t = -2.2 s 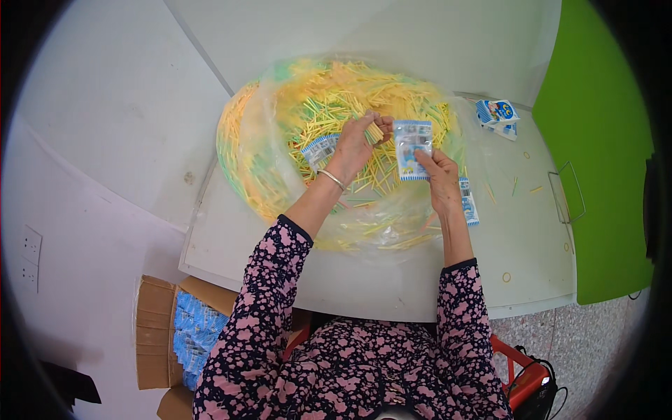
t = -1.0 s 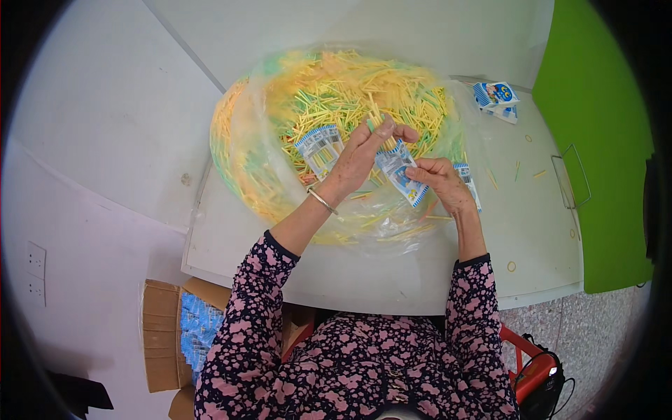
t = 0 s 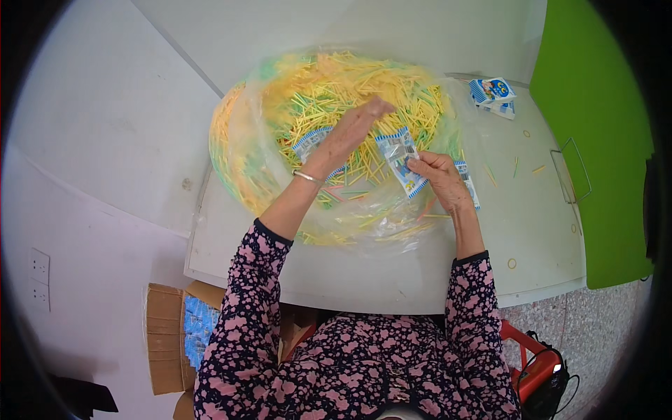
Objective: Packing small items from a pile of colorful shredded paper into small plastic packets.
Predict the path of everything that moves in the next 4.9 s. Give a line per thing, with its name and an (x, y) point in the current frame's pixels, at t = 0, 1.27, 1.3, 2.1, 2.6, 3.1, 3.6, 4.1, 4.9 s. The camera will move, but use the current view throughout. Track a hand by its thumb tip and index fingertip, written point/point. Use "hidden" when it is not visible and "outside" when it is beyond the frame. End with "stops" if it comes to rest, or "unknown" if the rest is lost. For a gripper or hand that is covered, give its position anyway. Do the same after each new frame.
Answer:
blue and white plastic packet: (402, 162) (398, 166) (397, 167) (312, 156) stops
blue and white plastic packet: (468, 184) (468, 184) (468, 184) (454, 186) (458, 180) (435, 177) (425, 174) (393, 200) (409, 210)
bunch of yellow and green sticks: (398, 156) (398, 170) (397, 171) hidden hidden hidden hidden hidden hidden
left hand: (386, 109)/(390, 106) (396, 160)/(395, 130) (396, 161)/(395, 131) (405, 162)/(403, 135) (447, 161)/(447, 140) (427, 161)/(425, 157) (417, 159)/(415, 153) (378, 151)/(380, 136) (405, 189)/(403, 165)
right hand: (409, 165)/(402, 165) (395, 178)/(390, 174) (395, 179)/(390, 175) (464, 174)/(472, 178) (469, 163)/(470, 160) (438, 172)/(438, 175) (429, 168)/(435, 177) (397, 192)/(399, 184) (420, 213)/(425, 211)

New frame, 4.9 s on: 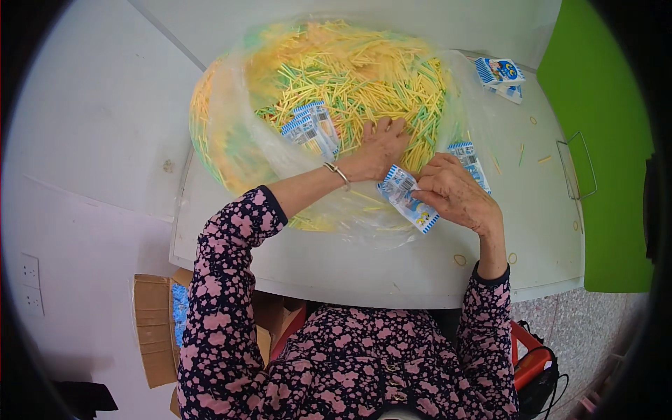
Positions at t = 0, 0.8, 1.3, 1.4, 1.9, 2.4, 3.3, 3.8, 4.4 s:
blue and white plastic packet: (408, 199) (404, 196) (424, 146) (421, 148) (421, 161) (419, 167) (419, 159) (414, 153) (338, 130)
bunch of yellow and green sticks: hidden hidden (374, 90) (371, 85) (397, 93) (392, 102) (408, 124) (412, 161) (340, 137)
left hand: (402, 170)/(402, 144) (382, 135)/(379, 130) (388, 85)/(395, 101) (382, 73)/(392, 90) (406, 84)/(417, 99) (401, 85)/(421, 106) (409, 108)/(420, 113) (412, 135)/(418, 111) (338, 118)/(335, 97)
right hand: (419, 199)/(424, 197) (414, 197)/(423, 196) (430, 144)/(425, 148) (427, 149)/(423, 155) (429, 158)/(422, 164) (428, 166)/(422, 172) (427, 157)/(418, 159) (415, 162)/(406, 159) (462, 157)/(470, 154)

